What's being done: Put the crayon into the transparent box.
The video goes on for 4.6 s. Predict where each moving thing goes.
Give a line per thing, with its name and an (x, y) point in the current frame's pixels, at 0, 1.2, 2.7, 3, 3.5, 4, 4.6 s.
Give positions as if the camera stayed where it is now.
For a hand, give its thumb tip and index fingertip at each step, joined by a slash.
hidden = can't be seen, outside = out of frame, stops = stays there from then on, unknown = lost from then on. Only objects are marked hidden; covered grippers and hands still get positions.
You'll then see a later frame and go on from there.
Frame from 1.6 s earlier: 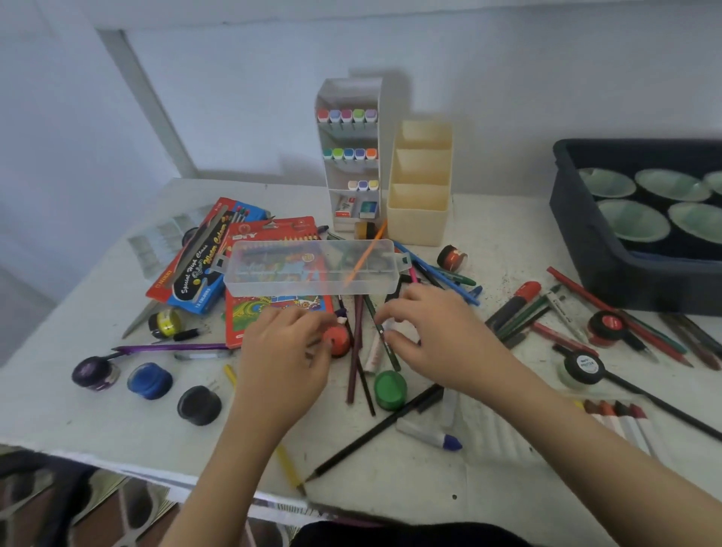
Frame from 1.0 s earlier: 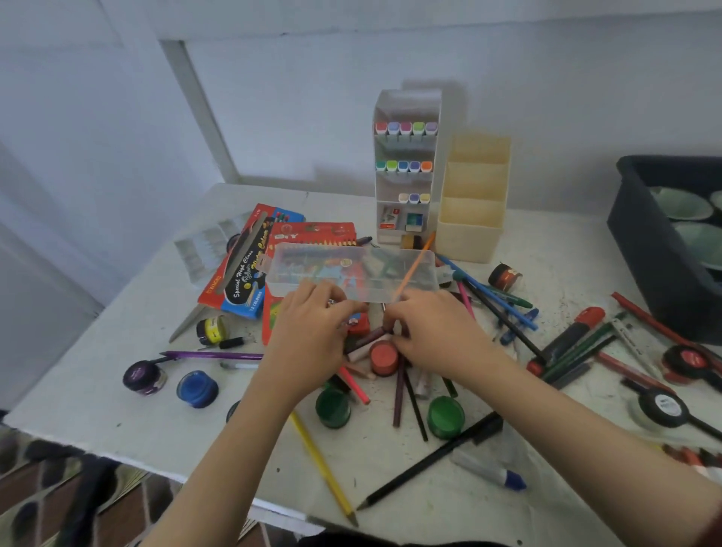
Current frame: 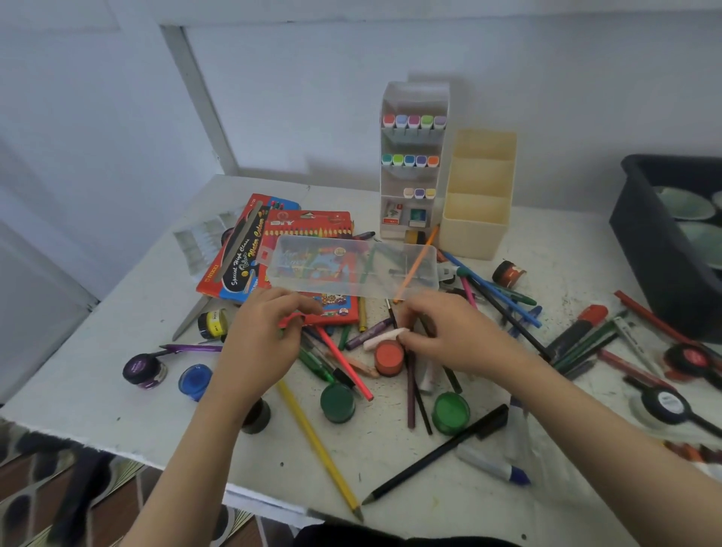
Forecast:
white crayon: (386, 337) (668, 469) (658, 486) (660, 494) stops
blue crayon in white wrapper: (516, 426) (516, 426) (516, 426) (516, 426) (524, 440) (596, 389) (625, 482)
left hand: (293, 319)/(320, 311) (612, 517)/(575, 414) (583, 490)/(542, 401) (591, 493)/(546, 402) (580, 493)/(536, 408) (583, 494)/(543, 406) (587, 499)/(555, 406)
right hand: (396, 332)/(400, 331) (653, 432)/(656, 418) (623, 466)/(602, 434) (610, 429)/(593, 422) (492, 387)/(520, 391) (585, 339)/(594, 360) (582, 426)/(592, 423)

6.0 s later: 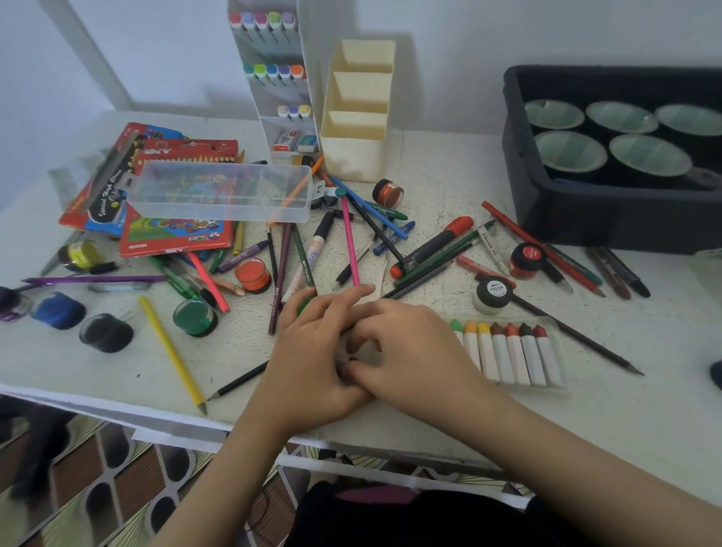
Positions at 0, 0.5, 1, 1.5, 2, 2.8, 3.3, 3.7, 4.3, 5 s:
dark blue crayon in white wrapper: (344, 363) (373, 330) (423, 318) (413, 347) (413, 352) (416, 347) stops
red colour pencil box: (180, 197) (180, 197) (180, 197) (180, 197) (180, 197) (180, 197) (180, 197) (180, 197) (174, 177) (200, 174)
blue and red neon pencil box: (111, 180) (111, 180) (111, 180) (111, 180) (111, 180) (111, 180) (111, 180) (111, 180) (107, 166) (75, 171)
long transparent plastic box: (220, 192) (220, 192) (220, 192) (220, 192) (220, 192) (220, 192) (220, 192) (220, 192) (223, 171) (242, 163)
left hand: (377, 372)/(379, 291) (403, 380)/(378, 287) (404, 380)/(379, 291) (403, 380)/(380, 291) (406, 379)/(380, 295) (320, 321)/(326, 285) (34, 246)/(64, 236) (33, 231)/(40, 200) (55, 168)/(62, 171) outside/(22, 178)
right hand: (338, 353)/(344, 351) (378, 327)/(381, 321) (421, 305)/(422, 286) (404, 322)/(414, 318) (405, 330)/(415, 333) (355, 297)/(351, 299) (133, 276)/(138, 272) (99, 245)/(120, 197) (130, 214)/(144, 194) (172, 197)/(184, 176)

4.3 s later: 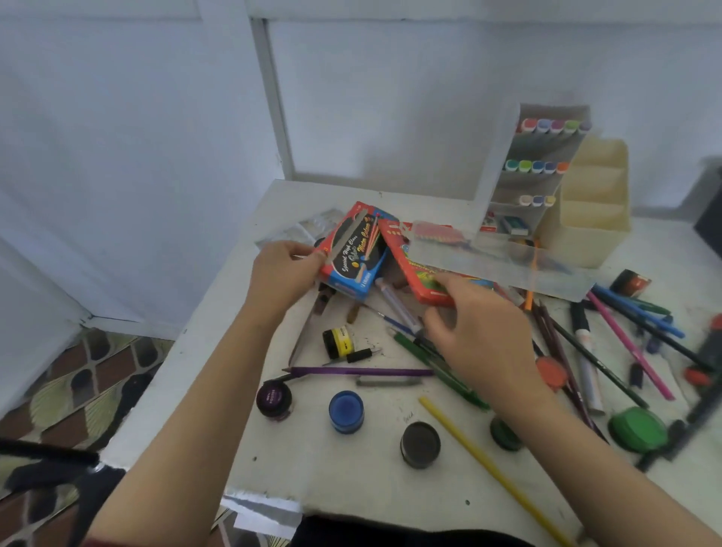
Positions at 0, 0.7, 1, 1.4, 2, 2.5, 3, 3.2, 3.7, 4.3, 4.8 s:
red colour pencil box: (434, 263) (460, 261) (470, 264) (494, 254) (496, 259) (443, 274) (361, 278) (330, 274) (311, 286) (307, 287) (301, 268)
blue and red neon pencil box: (358, 248) (304, 247) (299, 255) (312, 245) (329, 252) (383, 237) stops
long transparent plastic box: (500, 262) (512, 253) (513, 251) (526, 244) (530, 249) (502, 263) (516, 262) (484, 254) (504, 205) (388, 327) (410, 328)
left hand: (322, 251)/(322, 253) (252, 262)/(255, 254) (289, 245)/(271, 231) (321, 272)/(297, 229) (339, 257)/(315, 222) (412, 230)/(412, 253) (351, 232)/(376, 221) (331, 220)/(360, 204) (313, 235)/(334, 222) (331, 219)/(347, 208) (434, 252)/(462, 243)
right hand: (428, 307)/(432, 285) (481, 292)/(483, 269) (505, 291)/(504, 271) (538, 284)/(528, 267) (549, 285)/(529, 266) (470, 287)/(454, 264) (489, 299)/(475, 245) (523, 287)/(513, 274) (570, 257)/(562, 253) (468, 340)/(459, 345) (588, 268)/(587, 253)

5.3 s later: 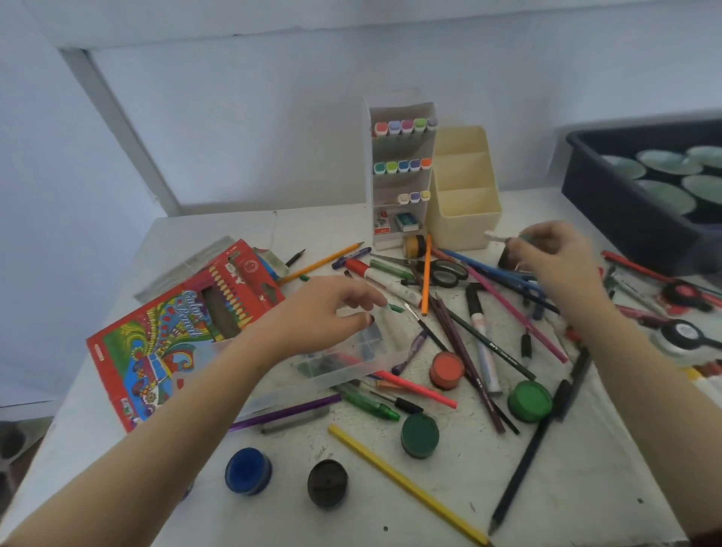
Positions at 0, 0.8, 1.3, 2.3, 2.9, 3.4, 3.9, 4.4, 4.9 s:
dark green crayon in white wrapper: (502, 239) outside outside (719, 378) (667, 397) (651, 403) (645, 401) stops
maroon pencil: (469, 367) (472, 375) (477, 404) (463, 369) stops
left hand: (371, 312)/(393, 301) (501, 316)/(499, 285) (586, 339)/(572, 280) (710, 451)/(630, 341) (691, 441)/(608, 365) (688, 442)/(605, 365) (690, 444)/(604, 368) (676, 398)/(596, 371) (667, 387)/(586, 369)
right hand: (508, 239)/(517, 237) (721, 239)/(699, 219) outside (701, 367)/(719, 351) (659, 389)/(663, 377) (648, 398)/(628, 367) (662, 422)/(620, 369) outside/(702, 365) outside

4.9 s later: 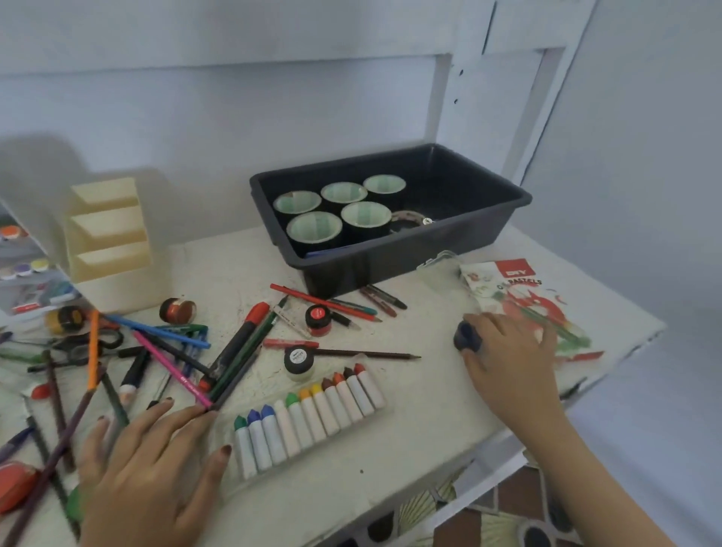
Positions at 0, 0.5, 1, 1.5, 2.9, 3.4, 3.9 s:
dark navy paint jar: (467, 336) (432, 351) (433, 341) (424, 344) hidden hidden hidden
light green paint jar: hidden hidden hidden hidden (76, 500) (86, 467) (86, 467)
left hand: (225, 432)/(207, 422) (222, 434)/(209, 423) (225, 433)/(212, 418) (168, 451)/(184, 422) outside outside outside
right hand: (466, 352)/(466, 328) (423, 358)/(424, 334) (427, 353)/(431, 329) (303, 362)/(307, 339) (26, 443)/(73, 416) (58, 369)/(66, 365) outside

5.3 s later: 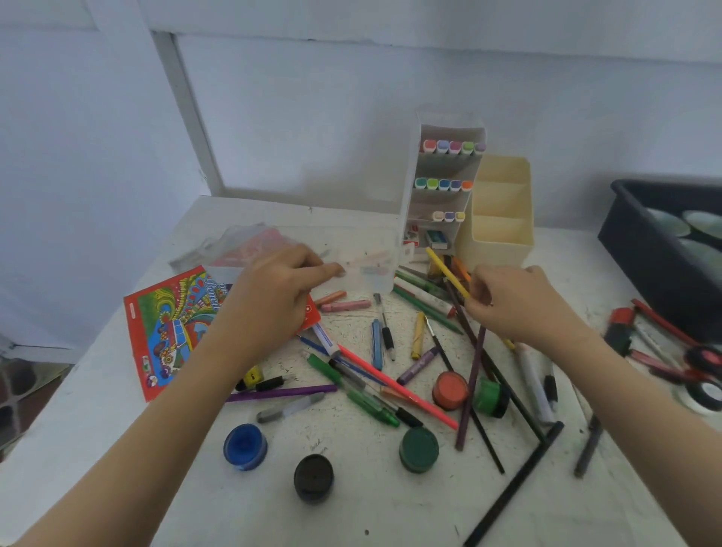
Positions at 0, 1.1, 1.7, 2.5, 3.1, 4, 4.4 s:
red colour pencil box: (197, 321) (219, 309) (264, 183) (278, 239) (277, 175) (301, 184) (236, 211)
blue and red neon pencil box: (295, 253) (295, 253) (237, 272) (277, 280) (264, 209) (303, 220) (260, 284)
long transparent plastic box: (305, 259) (374, 319) stops
yellow pencil: (465, 293) (442, 304) hidden hidden hidden hidden hidden
left hand: (293, 285)/(334, 269) (197, 326)/(163, 289) (180, 291)/(150, 277) (217, 278)/(205, 298) (210, 202)/(238, 214) (213, 268)/(210, 268) (146, 210)/(190, 237)
right hand: (464, 290)/(474, 296) (280, 291)/(307, 306) (341, 183)/(335, 186) (352, 228)/(349, 230) (303, 206)/(306, 201) (328, 210)/(331, 211) (274, 240)/(276, 227)

